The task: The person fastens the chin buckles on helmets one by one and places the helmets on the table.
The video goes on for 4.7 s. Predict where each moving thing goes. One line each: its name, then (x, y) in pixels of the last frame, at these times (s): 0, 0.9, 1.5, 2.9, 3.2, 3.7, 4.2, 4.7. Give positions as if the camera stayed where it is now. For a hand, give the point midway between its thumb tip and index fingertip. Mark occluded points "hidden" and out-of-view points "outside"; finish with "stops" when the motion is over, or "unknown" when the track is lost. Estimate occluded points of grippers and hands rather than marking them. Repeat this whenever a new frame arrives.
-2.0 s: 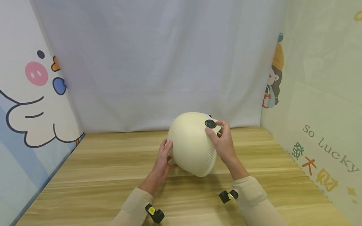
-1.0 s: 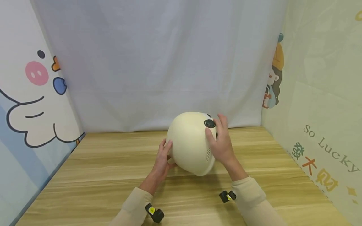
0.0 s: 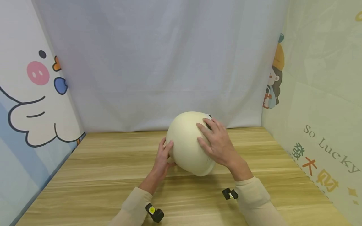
cream helmet: (192, 143) (195, 143) (198, 144) (202, 147) (203, 148) (203, 149) stops
left hand: (169, 137) (171, 138) (175, 140) (177, 143) (178, 142) unknown
right hand: (195, 131) (192, 135) (193, 138) (199, 133) (198, 133) (193, 139) stops

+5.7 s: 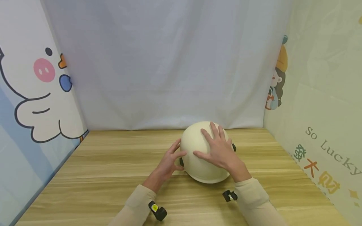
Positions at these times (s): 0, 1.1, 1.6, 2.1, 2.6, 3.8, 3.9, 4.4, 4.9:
right hand: (195, 139) (196, 140) (196, 141) (197, 141) (197, 140) (212, 139) (212, 142) (218, 148) (217, 152)

